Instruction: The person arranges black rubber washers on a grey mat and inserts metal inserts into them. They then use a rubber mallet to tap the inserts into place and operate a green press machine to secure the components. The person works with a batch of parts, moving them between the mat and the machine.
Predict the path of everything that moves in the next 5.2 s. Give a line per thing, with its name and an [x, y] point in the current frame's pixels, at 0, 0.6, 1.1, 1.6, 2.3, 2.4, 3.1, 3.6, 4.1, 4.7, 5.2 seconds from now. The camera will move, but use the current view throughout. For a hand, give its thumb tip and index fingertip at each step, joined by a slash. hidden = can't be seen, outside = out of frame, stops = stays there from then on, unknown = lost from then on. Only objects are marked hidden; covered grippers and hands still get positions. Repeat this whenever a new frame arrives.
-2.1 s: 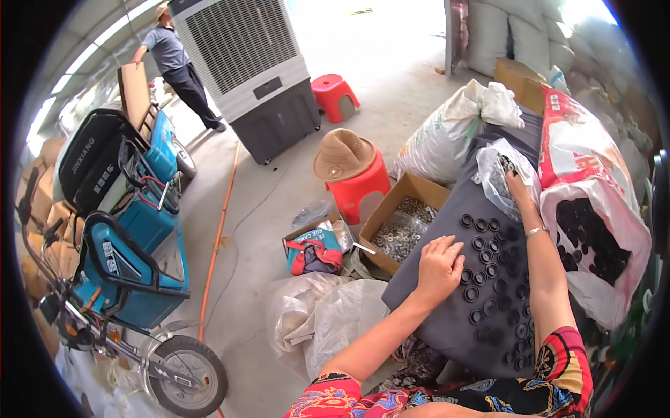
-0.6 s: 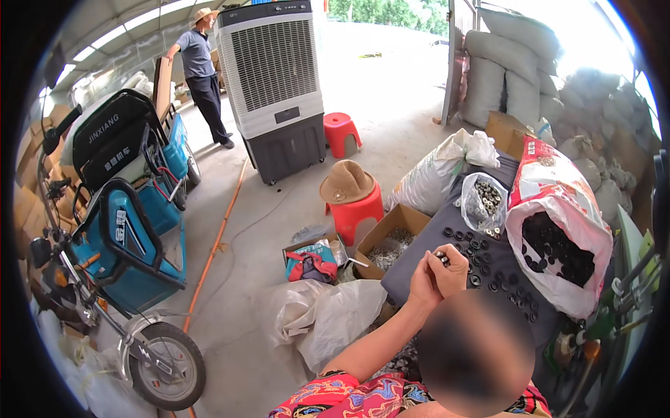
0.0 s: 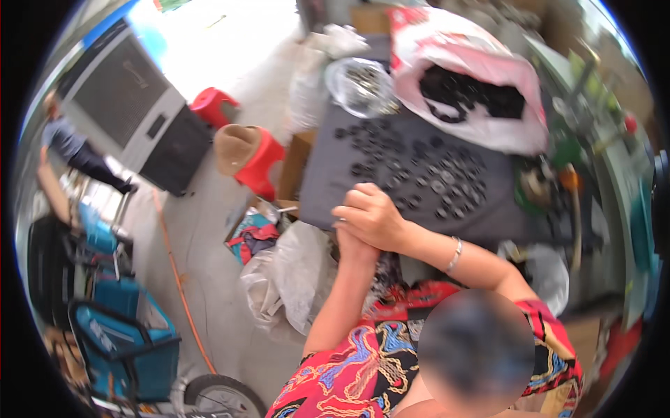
handful of silver metal inserts: [352, 199] [358, 222] [390, 246] [386, 246] [381, 245] [380, 245] [371, 236] [372, 237] [387, 249] [395, 245] [377, 242]
round silver metal insert: hidden [501, 206] [503, 208] [448, 186] [396, 180] stops
left hand: [352, 204]/[363, 199] [348, 201]/[357, 197] [383, 223]/[393, 223] [376, 224]/[389, 221] [368, 223]/[383, 220] [367, 224]/[381, 221] [355, 220]/[374, 212] [364, 221]/[376, 214] [378, 224]/[388, 220] [389, 223]/[396, 229] [366, 219]/[380, 218]
right hand: [343, 224]/[341, 214] [494, 210]/[498, 201] [501, 213]/[501, 202] [448, 191]/[443, 181] [400, 185]/[395, 179] [399, 186]/[395, 180] [387, 250]/[378, 241] [391, 251]/[382, 237] [393, 233]/[391, 226] [403, 234]/[397, 224] [407, 166]/[399, 157]

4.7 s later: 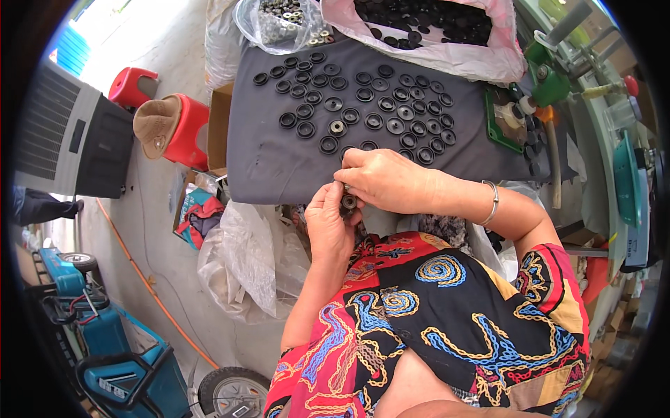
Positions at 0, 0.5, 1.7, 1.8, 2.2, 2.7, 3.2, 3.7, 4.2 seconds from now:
handful of silver metal inserts: [348, 204] [325, 207] [331, 200] [331, 203] [336, 204] [334, 209] [336, 205] [352, 213] [330, 206]
left hand: [335, 179]/[344, 185] [306, 181]/[322, 176] [310, 178]/[330, 166] [310, 179]/[327, 168] [321, 184]/[334, 168] [321, 190]/[332, 174] [320, 181]/[332, 163] [349, 181]/[352, 164] [316, 186]/[323, 168]
right hand: [355, 190]/[346, 179] [346, 104]/[334, 95] [351, 197]/[346, 184] [351, 199]/[345, 185] [337, 74]/[335, 66] [343, 69]/[339, 66] [337, 128]/[329, 115] [359, 196]/[350, 189] [385, 102]/[379, 92]

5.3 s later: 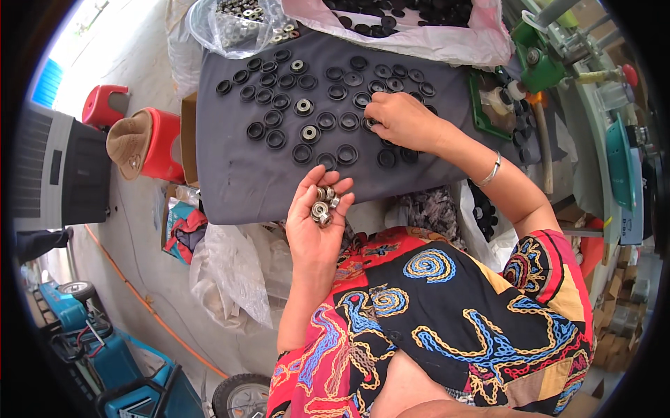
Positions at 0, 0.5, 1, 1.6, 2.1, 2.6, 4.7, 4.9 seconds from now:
handful of silver metal inserts: [323, 206] [342, 208] [348, 205] [332, 206] [339, 206] [345, 209] hidden [336, 206]
round silver metal insert: hidden hidden [359, 92] [352, 74] stops
left hand: [308, 186]/[319, 167] [317, 176]/[340, 170] [321, 175]/[353, 167] [300, 179]/[331, 167] [308, 174]/[335, 162] [315, 175]/[345, 167] [311, 177]/[339, 167] [310, 178]/[335, 169]
right hand: [377, 126]/[373, 116] [352, 200]/[342, 190] [363, 99]/[358, 87] [353, 78]/[352, 71] [348, 201]/[338, 192] [353, 196]/[345, 184] [348, 225]/[340, 218] [345, 219]/[344, 214]

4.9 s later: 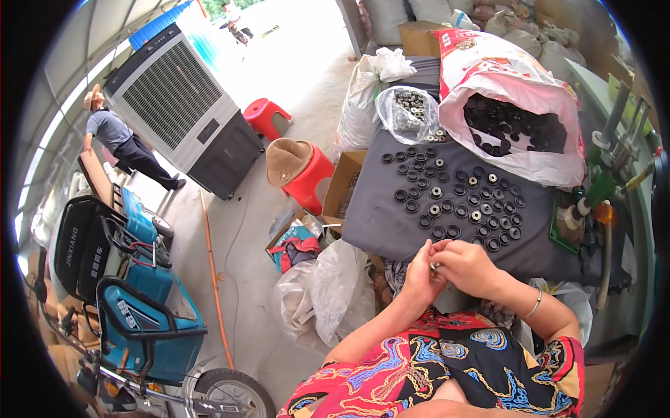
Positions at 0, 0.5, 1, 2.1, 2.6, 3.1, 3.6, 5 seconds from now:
handful of silver metal inserts: [434, 268] [444, 278] [439, 274] [440, 263] [439, 266] [443, 267] [437, 265] hidden
round silver metal insert: hidden hidden [484, 220] [498, 191] stops
round silver metal insert: hidden hidden hidden hidden hidden [531, 238] [492, 205] [485, 207]
left hand: [425, 241]/[444, 241] [448, 254]/[449, 258] [446, 252]/[451, 251] [427, 238]/[448, 238] [429, 241]/[450, 242] [436, 242]/[453, 246] [430, 242]/[446, 244] [433, 243]/[453, 246]
right hand: [440, 268]/[441, 263] [456, 259]/[452, 250] [487, 224]/[484, 218] [463, 251]/[464, 242] [458, 268]/[458, 262] [530, 241]/[531, 236] [493, 211]/[492, 202] [506, 226]/[507, 214]

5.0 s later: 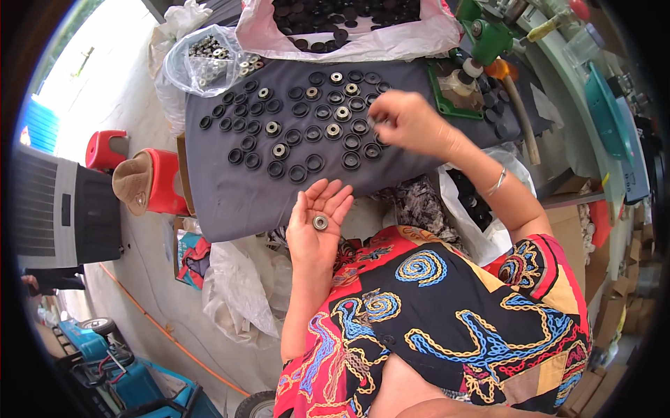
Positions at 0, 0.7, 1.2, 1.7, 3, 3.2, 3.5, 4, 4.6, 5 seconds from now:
amber-headed mallet with wooden handle: [512, 94] [512, 94] [512, 94] [512, 94] [512, 94] [512, 94] [512, 94] [509, 93] [504, 133] [422, 137]
round silver metal insert: [319, 223] [312, 223] hidden hidden [394, 133] stops
left hand: [298, 192]/[324, 181] [300, 189]/[324, 182] [304, 184]/[331, 171] [314, 186]/[342, 174] [291, 197]/[308, 186] [291, 199]/[308, 187] [285, 201]/[304, 189] [195, 192]/[201, 183] [209, 181]/[210, 177] [214, 182]/[213, 177]
right hand: [378, 127]/[373, 114] [379, 124]/[378, 113] [343, 217]/[324, 211] [348, 226]/[331, 218] [399, 136]/[397, 129] [398, 138]/[398, 131] [399, 134]/[396, 124] [511, 107]/[518, 109] [495, 163]/[500, 128] [438, 167]/[424, 127]

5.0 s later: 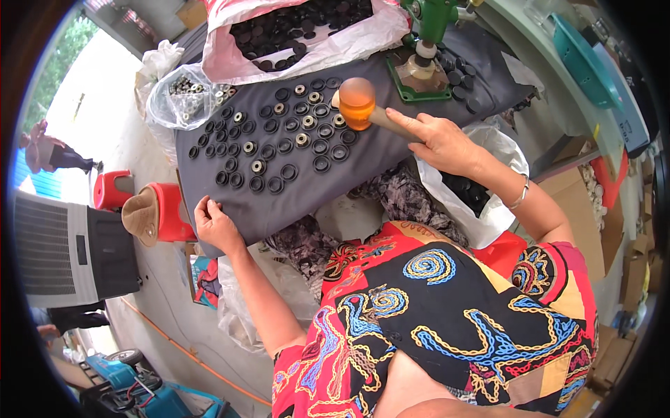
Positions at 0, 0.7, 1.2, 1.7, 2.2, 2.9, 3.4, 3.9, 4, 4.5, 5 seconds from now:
amber-headed mallet with wooden handle: [383, 118] [360, 115] [341, 74] [333, 88] [320, 77] [281, 90] [388, 83] [395, 88] stops
left hand: [209, 201]/[208, 197] [211, 202]/[209, 198] [210, 201]/[209, 196] [210, 203]/[209, 198] [211, 203]/[209, 199] [210, 205]/[209, 200] [263, 124]/[260, 112] [282, 122]/[283, 110] [281, 121]/[282, 110] [287, 120]/[288, 111] [268, 112]/[262, 99]
right hand: [414, 146]/[388, 109] [392, 139]/[364, 105] [374, 101]/[350, 61] [365, 108]/[341, 74] [346, 94]/[323, 64] [319, 107]/[290, 76] [398, 111]/[396, 75] [395, 119]/[396, 85] [393, 118]/[395, 85] [395, 119]/[397, 85] [396, 113]/[397, 80]

